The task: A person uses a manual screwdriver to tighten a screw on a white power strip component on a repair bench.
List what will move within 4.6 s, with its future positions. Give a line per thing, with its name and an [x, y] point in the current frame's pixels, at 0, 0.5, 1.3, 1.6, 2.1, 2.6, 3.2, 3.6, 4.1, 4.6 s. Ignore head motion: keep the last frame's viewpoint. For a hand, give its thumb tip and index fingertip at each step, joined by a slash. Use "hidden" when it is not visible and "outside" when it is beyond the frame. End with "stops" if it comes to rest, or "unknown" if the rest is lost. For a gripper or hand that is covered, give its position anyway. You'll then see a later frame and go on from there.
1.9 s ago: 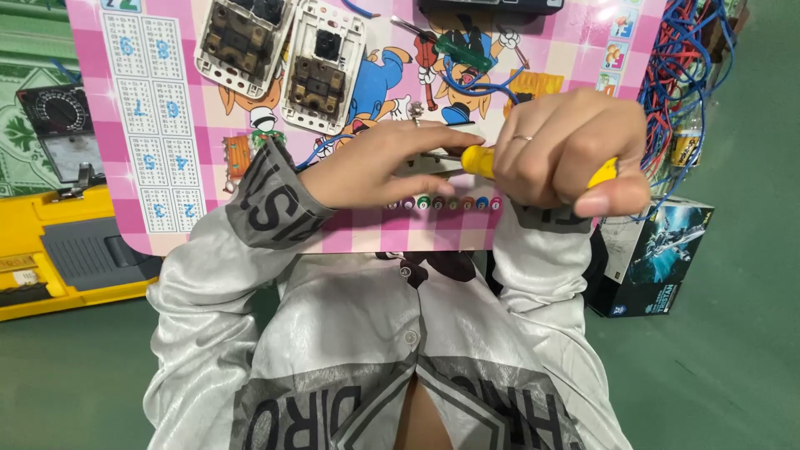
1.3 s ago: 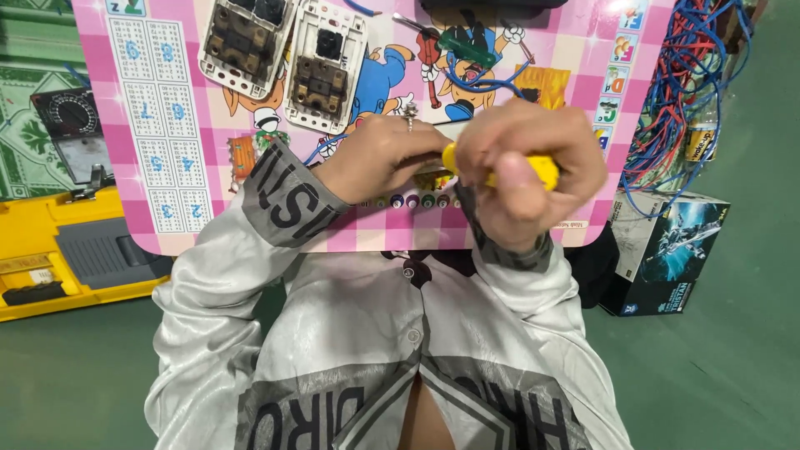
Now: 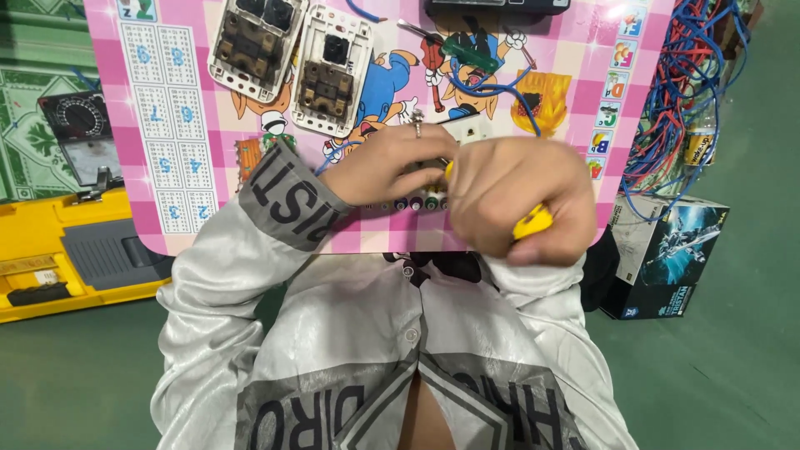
yellow and red screwdriver: [502, 204] [458, 182] [489, 140] [490, 185] [500, 191] [488, 173] [501, 181] [499, 184] [491, 184] [514, 162]
white power strip with blue wires: [452, 141] [451, 145] [441, 158] [445, 152] [446, 152] [443, 155] [443, 155] [443, 155] [443, 154] [439, 166]
left hand: [448, 173]/[462, 157] [450, 169]/[450, 167] [427, 153]/[449, 148] [454, 173]/[452, 163] [461, 171]/[444, 163] [447, 172]/[449, 161] [450, 173]/[459, 162] [453, 176]/[460, 159] [456, 167]/[445, 157] [442, 165]/[463, 156]
right hand: [509, 256]/[504, 252] [484, 295]/[499, 259] [496, 108]/[497, 135] [493, 228]/[504, 204] [467, 182]/[543, 164] [499, 211]/[540, 165] [497, 199]/[549, 173] [543, 210]/[550, 164] [478, 222]/[524, 192] [544, 172]/[566, 161]

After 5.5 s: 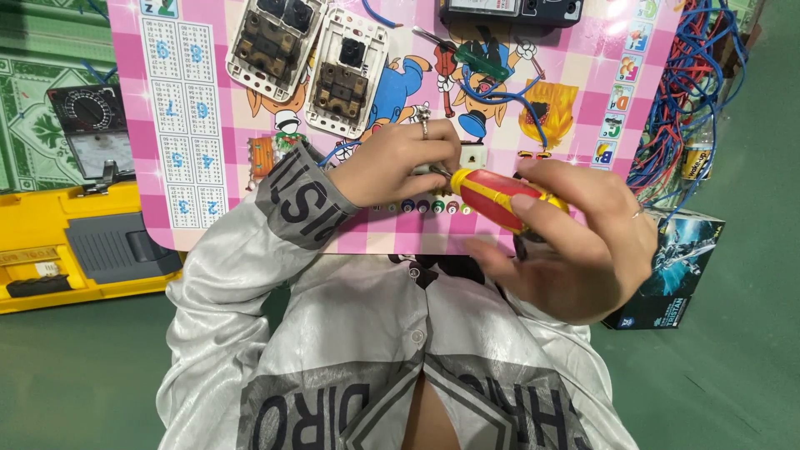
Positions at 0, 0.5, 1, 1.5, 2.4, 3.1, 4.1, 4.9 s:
yellow and red screwdriver: [495, 198] [498, 193] [497, 202] [504, 206] [511, 191] [504, 189] stops
left hand: [445, 176]/[449, 168] [450, 173]/[439, 165] [455, 184]/[453, 173] [455, 183]/[462, 178] [459, 181]/[452, 170] [453, 174]/[448, 168] [454, 181]/[463, 168] [452, 181]/[456, 174]
right hand: [463, 242]/[521, 199] [487, 216]/[548, 205] [474, 226]/[536, 187] [510, 221]/[533, 203] [502, 203]/[569, 173] [512, 198]/[557, 165] [531, 213]/[545, 178] [470, 238]/[539, 178]

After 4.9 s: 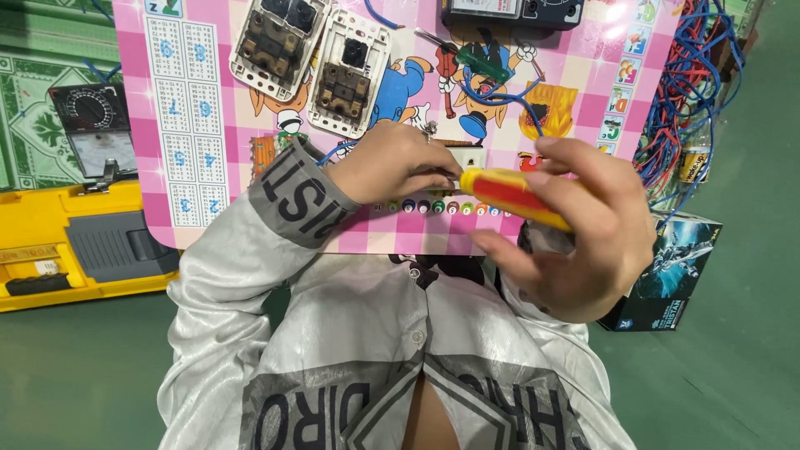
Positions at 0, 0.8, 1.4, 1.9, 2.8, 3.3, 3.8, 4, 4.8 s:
yellow and red screwdriver: [505, 194] [513, 196] [506, 200] [511, 203] [505, 196] [514, 206] [498, 206] [490, 212] [487, 193]
left hand: [452, 182]/[456, 176] [458, 192]/[451, 179] [454, 188]/[447, 177] [455, 193]/[452, 182] [460, 193]/[441, 175] [456, 197]/[451, 183] [452, 191]/[454, 186] [452, 190]/[444, 183] [457, 196]/[435, 175]
right hand: [471, 238]/[540, 179] [494, 193]/[577, 163] [488, 218]/[570, 190] [476, 228]/[555, 177] [497, 203]/[567, 177] [492, 229]/[574, 178] [475, 262]/[546, 202] [485, 236]/[531, 202] [450, 272]/[556, 182]

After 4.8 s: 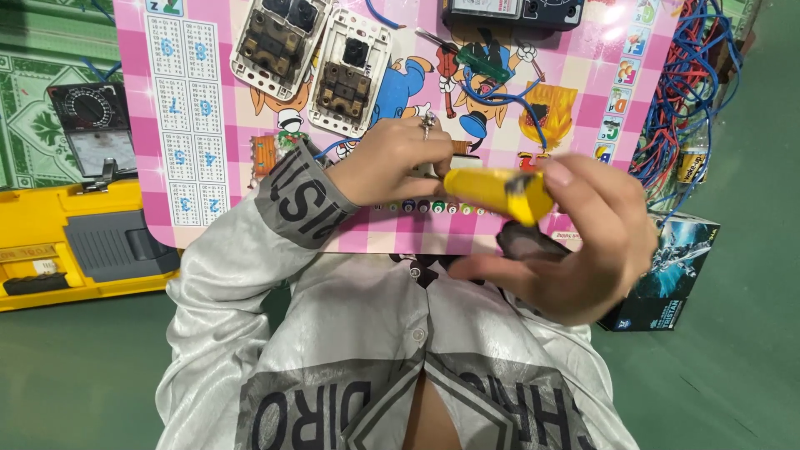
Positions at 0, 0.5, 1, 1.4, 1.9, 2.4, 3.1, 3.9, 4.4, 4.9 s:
yellow and red screwdriver: [488, 191] [492, 205] [506, 196] [500, 201] [491, 193] [483, 201] [499, 204] [491, 213] [487, 203] [497, 220]
white power strip with blue wires: [440, 172] [442, 173] [441, 174] [441, 174] [439, 174] [439, 176] [438, 178] [437, 181] [432, 189] [431, 193]
left hand: [456, 195]/[435, 174] [447, 193]/[452, 184] [449, 188]/[460, 179] [452, 198]/[442, 178] [454, 199]/[438, 176] [450, 192]/[453, 182] [440, 201]/[450, 180] [444, 205]/[437, 189] [439, 199]/[434, 188] [443, 211]/[445, 199]
right hand: [450, 270]/[556, 180] [460, 242]/[534, 190] [525, 219]/[554, 183] [493, 205]/[548, 170] [501, 211]/[554, 178] [474, 220]/[521, 207] [513, 224]/[545, 199] [469, 238]/[525, 181] [477, 272]/[546, 200] [471, 270]/[539, 207]

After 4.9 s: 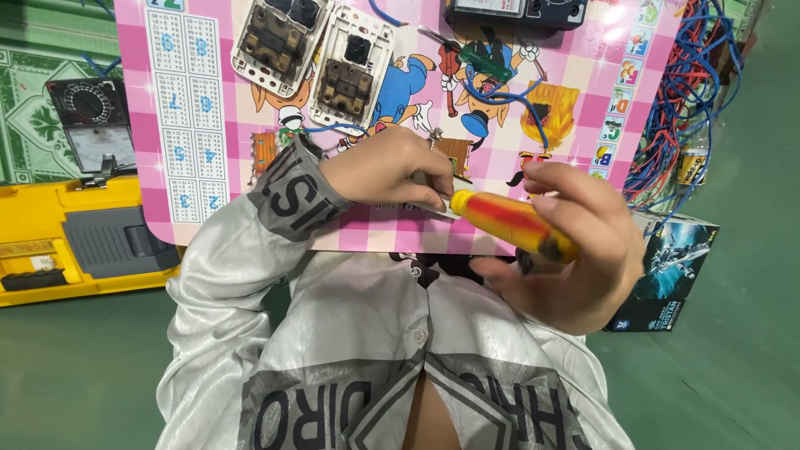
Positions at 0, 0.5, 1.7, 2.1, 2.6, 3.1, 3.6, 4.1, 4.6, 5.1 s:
yellow and red screwdriver: [500, 219] [489, 220] [493, 217] [487, 222] [483, 227] [479, 230] [474, 236] [479, 223] [428, 223] [472, 196]
white power strip with blue wires: [432, 191] [431, 191] [428, 193] [427, 195] [426, 196] [424, 198] [423, 198] [427, 209] [428, 183] [441, 175]
left hand: [444, 210]/[446, 197] [445, 212]/[440, 199] [442, 215]/[432, 192] [444, 216]/[433, 199] [437, 211]/[433, 200] [435, 216]/[429, 203] [431, 215]/[421, 197] [433, 205]/[441, 204] [434, 208]/[457, 184] [444, 188]/[443, 190]
right hand: [473, 269]/[542, 206] [465, 273]/[531, 207] [477, 231]/[526, 195] [465, 242]/[520, 196] [465, 257]/[509, 208] [460, 254]/[502, 213] [467, 280]/[527, 213] [419, 238]/[455, 180] [433, 213]/[449, 180] [474, 293]/[526, 175]

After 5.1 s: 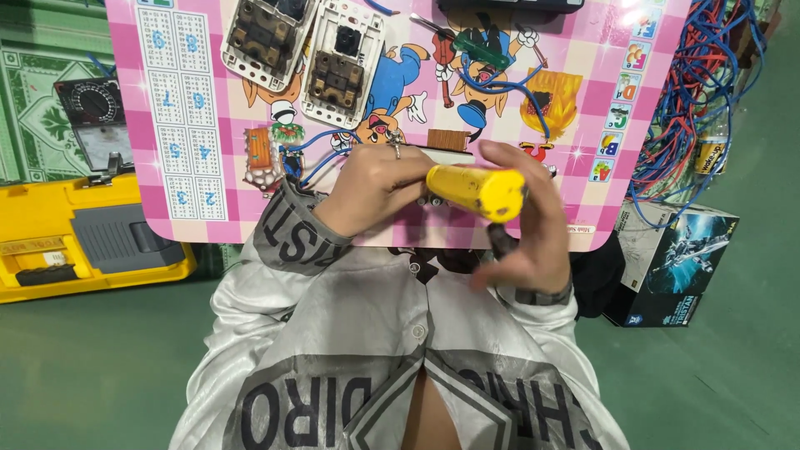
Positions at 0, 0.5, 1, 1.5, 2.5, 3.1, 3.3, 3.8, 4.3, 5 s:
yellow and red screwdriver: [468, 189] [503, 181] [653, 226] [630, 228] [621, 226] [617, 223] [613, 222] [616, 225] [548, 188] [509, 183]
left hand: [438, 181]/[437, 183] [432, 201]/[439, 150] [406, 165]/[409, 167] [411, 156]/[409, 171] [409, 149]/[413, 153] [407, 152]/[405, 163] [413, 159]/[411, 167] [423, 189]/[415, 161] [414, 192]/[420, 143] [411, 192]/[420, 144]
right hand: [465, 287]/[514, 165] [514, 199]/[586, 174] [735, 241]/[792, 226] [696, 239]/[763, 232] [680, 239]/[746, 227] [666, 235]/[730, 222] [661, 235]/[726, 222] [673, 238]/[735, 227] [597, 212]/[667, 195] [536, 206]/[600, 188]

